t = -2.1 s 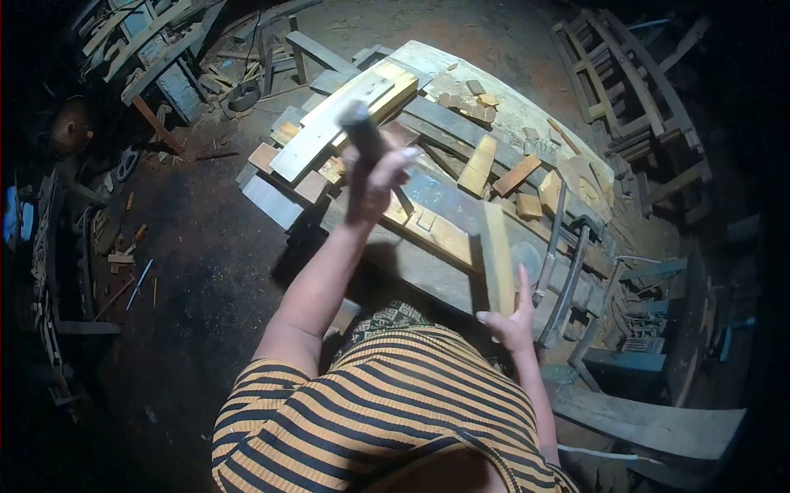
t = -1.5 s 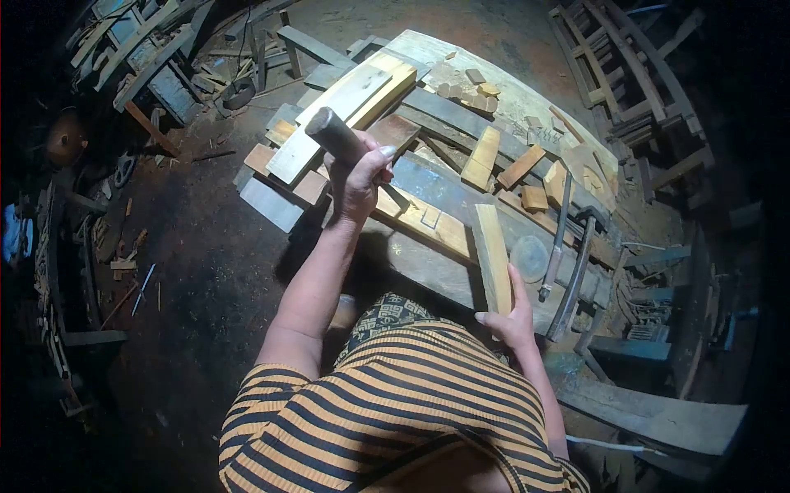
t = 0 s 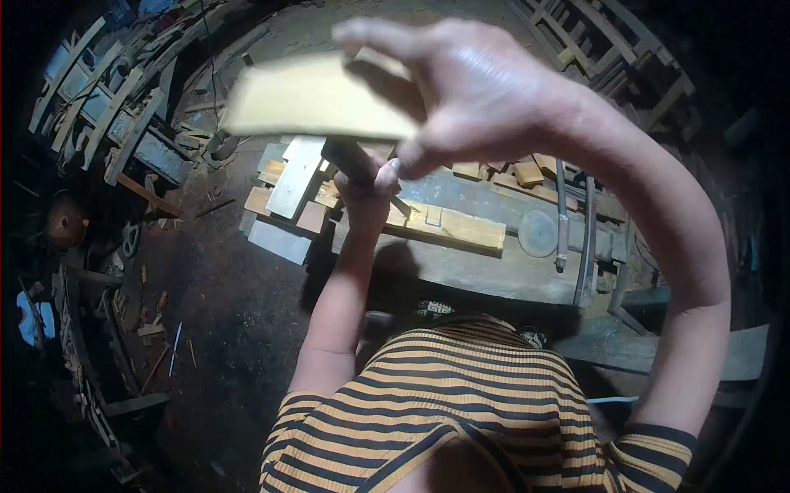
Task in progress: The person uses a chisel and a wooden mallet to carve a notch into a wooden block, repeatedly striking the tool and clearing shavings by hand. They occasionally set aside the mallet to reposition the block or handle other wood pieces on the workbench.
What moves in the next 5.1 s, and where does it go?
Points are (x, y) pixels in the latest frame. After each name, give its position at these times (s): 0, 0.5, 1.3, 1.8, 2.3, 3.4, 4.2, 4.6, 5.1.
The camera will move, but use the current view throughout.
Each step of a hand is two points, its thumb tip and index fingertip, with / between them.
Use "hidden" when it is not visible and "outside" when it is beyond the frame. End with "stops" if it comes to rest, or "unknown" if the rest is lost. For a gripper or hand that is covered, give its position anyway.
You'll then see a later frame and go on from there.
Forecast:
wooden-handled chisel: (365, 175) (336, 183) (487, 224) (482, 201) (483, 205) (345, 175) (395, 187) (409, 196) (395, 189)
wooden plank mallet: (331, 101) (449, 130) (477, 197) (648, 219) (559, 214) (524, 174) (528, 156) (529, 195) (529, 195)
left hand: (393, 164)/(388, 169) (359, 165)/(345, 165) (498, 229)/(491, 213) (502, 208)/(491, 190) (499, 207)/(490, 197) (374, 164)/(362, 163) (427, 180)/(412, 183) (442, 190)/(424, 192) (432, 184)/(412, 182)
right hand: (410, 156)/(358, 53) (480, 229)/(479, 145) (495, 271)/(502, 235) (578, 274)/(595, 215) (555, 291)/(581, 223) (541, 269)/(559, 178) (524, 204)/(555, 164) (596, 241)/(588, 197) (684, 422)/(671, 404)

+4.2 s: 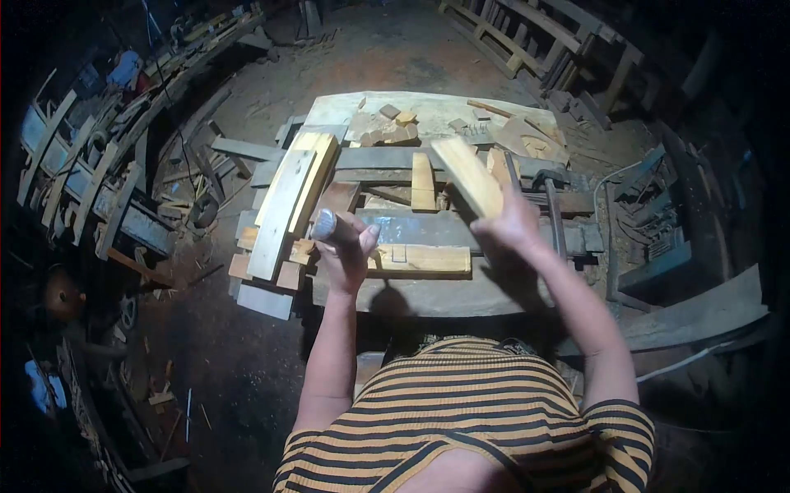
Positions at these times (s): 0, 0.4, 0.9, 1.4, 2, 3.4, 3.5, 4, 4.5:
wooden-handled chisel: (347, 239) (356, 245) (342, 241) (343, 242) (339, 244) (389, 254) (418, 265) (458, 264) (492, 201)
wooden plank mallet: (470, 180) (476, 215) stops
left hand: (374, 227)/(361, 233) (389, 233)/(373, 238) (378, 229)/(361, 232) (381, 231)/(364, 234) (378, 232)/(363, 237) (425, 257)/(410, 255) (447, 265)/(433, 257) (413, 268)/(398, 234) (392, 276)/(368, 240)
right hand: (476, 225)/(500, 179) (524, 250)/(512, 210) (644, 408)/(604, 397) (641, 387)/(626, 374) (624, 390)/(615, 377) (592, 378)/(582, 332) (529, 345)/(522, 270) (517, 270)/(518, 253) (526, 244)/(513, 235)

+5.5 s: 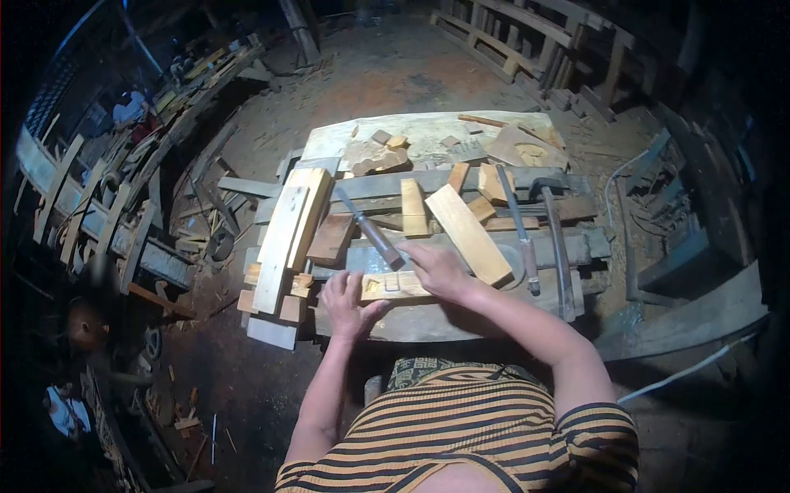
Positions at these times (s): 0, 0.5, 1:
notched wooden block: (395, 285) (416, 294) (279, 400)
left hand: (387, 303)/(361, 275) (388, 319)/(364, 291) (281, 420)/(312, 406)
right hand: (414, 262)/(404, 241) (529, 283)/(534, 267) (515, 282)/(520, 266)

